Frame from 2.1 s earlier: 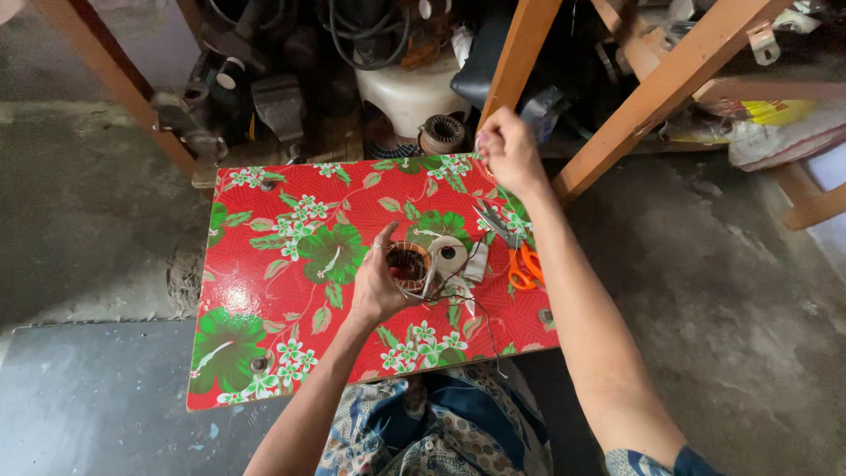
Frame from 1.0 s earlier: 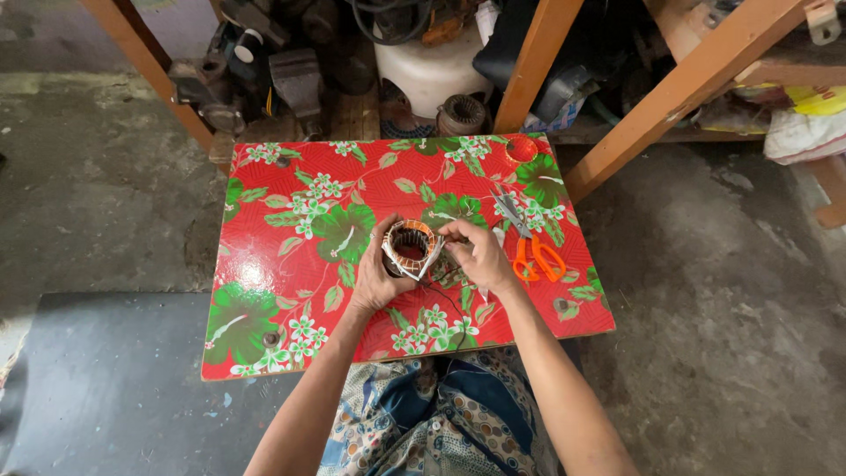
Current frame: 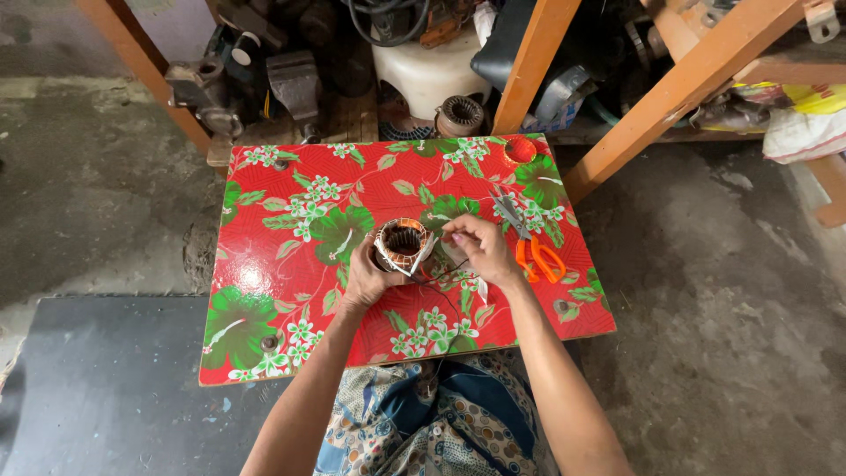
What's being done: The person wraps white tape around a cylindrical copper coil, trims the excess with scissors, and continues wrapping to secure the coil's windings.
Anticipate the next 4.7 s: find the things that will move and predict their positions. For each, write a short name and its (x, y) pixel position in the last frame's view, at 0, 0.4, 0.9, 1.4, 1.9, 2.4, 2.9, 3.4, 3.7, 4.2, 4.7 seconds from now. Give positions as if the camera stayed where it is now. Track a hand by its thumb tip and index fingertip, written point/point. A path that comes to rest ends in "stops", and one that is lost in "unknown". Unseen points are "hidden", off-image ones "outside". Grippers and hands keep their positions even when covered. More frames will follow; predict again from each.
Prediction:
thin white binding string: (446, 233) (451, 256) (444, 280) (478, 279) (460, 271) (418, 269) (421, 273) (415, 283) (423, 276) stops
right hand: (454, 238)/(445, 231) (458, 256)/(459, 247) (463, 289)/(450, 284) (488, 283)/(491, 277) (467, 272)/(467, 263) (418, 272)/(421, 270) (421, 271)/(424, 275) (414, 286)/(427, 284) (426, 273)/(433, 273) (427, 274)/(423, 276) (429, 272)/(426, 274)

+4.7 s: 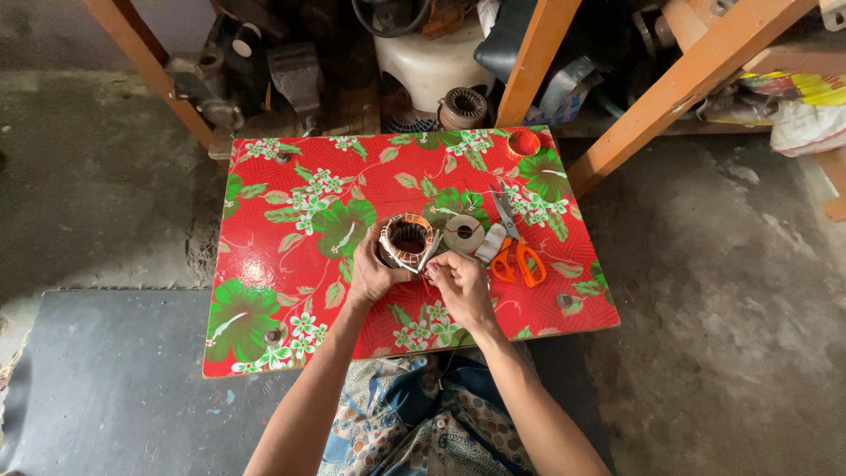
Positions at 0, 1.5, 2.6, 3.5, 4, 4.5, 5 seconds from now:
thin white binding string: (430, 267) (439, 234) (438, 238) (445, 242) (436, 249) (437, 247) (443, 235)
right hand: (432, 266)/(429, 268) (443, 238)/(441, 230) (438, 245)/(443, 240) (448, 244)/(447, 246) (439, 252)/(435, 253) (436, 251)/(437, 258) (448, 240)/(443, 232)

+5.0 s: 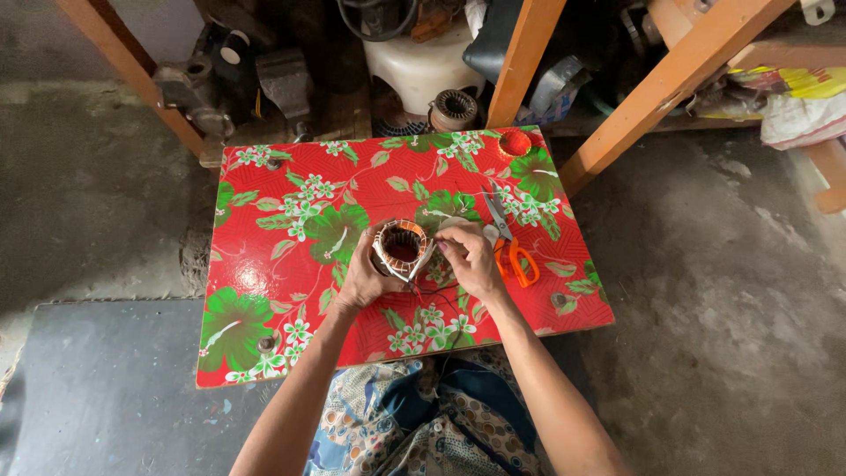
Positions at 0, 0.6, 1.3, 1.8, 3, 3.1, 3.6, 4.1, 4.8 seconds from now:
left hand: (412, 282)/(392, 218) (424, 280)/(393, 211) (413, 290)/(383, 223) (424, 270)/(404, 209) (405, 269)/(417, 216) stops
right hand: (441, 244)/(436, 237) (432, 239)/(438, 245) (433, 240)/(440, 242) (433, 238)/(437, 242) (429, 230)/(432, 228) stops

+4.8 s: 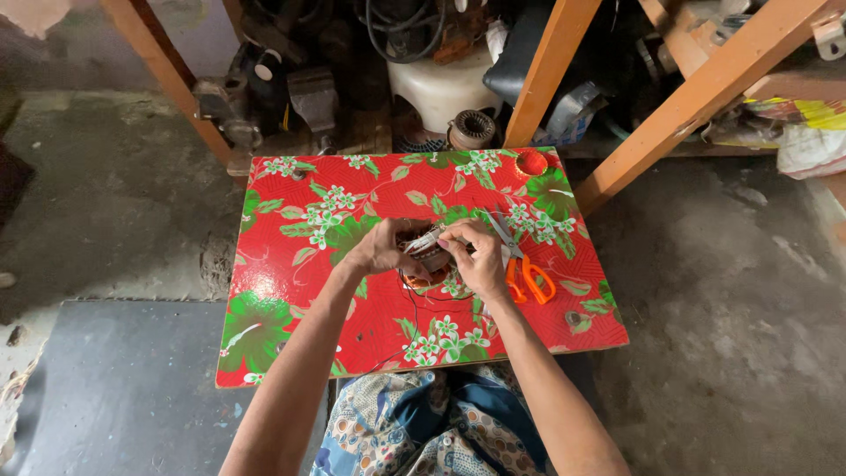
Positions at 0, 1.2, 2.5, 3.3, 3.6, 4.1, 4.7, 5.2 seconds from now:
thin white binding string: (440, 241) (456, 239) (446, 229) (451, 235) (456, 246) (456, 236) (447, 260) (458, 232)
left hand: (421, 277)/(427, 230) (450, 284)/(394, 227) (395, 246)/(390, 219) (423, 282)/(408, 223) (433, 293)/(416, 229) (433, 288)/(413, 228) stops
right hand: (445, 238)/(443, 235) (444, 269)/(454, 235) (444, 233)/(447, 220) (449, 243)/(450, 225) (453, 256)/(452, 237) (461, 255)/(461, 234) (456, 278)/(444, 261) (469, 256)/(473, 242)

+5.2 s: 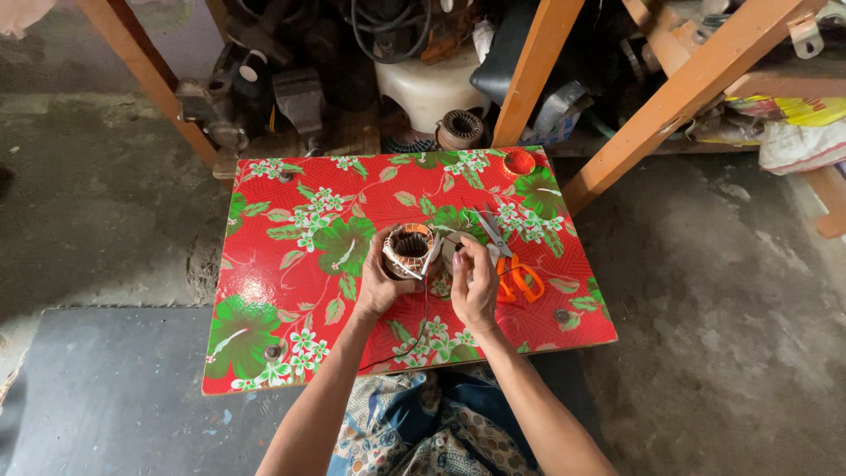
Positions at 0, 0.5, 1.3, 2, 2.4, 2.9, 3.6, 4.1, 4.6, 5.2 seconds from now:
copper-wound motor stator: (410, 251) (405, 251) (394, 252) stops
thin white binding string: (447, 231) (437, 235) (421, 257) stops
left hand: (423, 289)/(399, 227) (427, 289)/(387, 219) (406, 277)/(388, 229) (405, 280)/(393, 232) (409, 282)/(392, 230) (409, 276)/(394, 235) (411, 273)/(392, 230) (410, 280)/(390, 229) (419, 294)/(393, 229) (410, 278)/(394, 235)
right hand: (458, 255)/(462, 241) (431, 255)/(438, 237) (417, 264)/(423, 250) (415, 252)/(418, 249) (417, 253)/(420, 249) (413, 250)/(418, 245) (422, 248)/(429, 252) (425, 249)/(430, 251) (424, 248)/(432, 253) (419, 254)/(421, 256)

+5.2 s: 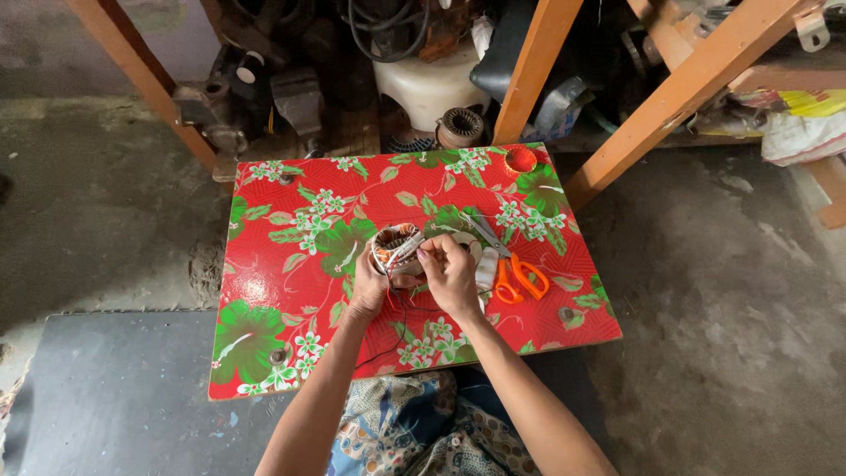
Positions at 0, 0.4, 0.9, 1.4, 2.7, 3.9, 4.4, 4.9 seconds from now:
thin white binding string: (420, 249) (420, 244) (422, 242) (435, 237) (413, 236) (415, 240) (420, 235) (428, 231)
left hand: (412, 276)/(395, 232) (407, 261)/(395, 228) (404, 255)/(396, 231) (403, 268)/(398, 237) (401, 281)/(396, 246) (404, 277)/(399, 244) (408, 276)/(396, 227) (407, 271)/(396, 228)
right hand: (421, 251)/(423, 254) (420, 248)/(424, 247) (421, 247)/(425, 245) (434, 242)/(436, 237) (419, 238)/(416, 237) (416, 243)/(420, 236) (420, 237)/(425, 229) (434, 241)/(434, 223)

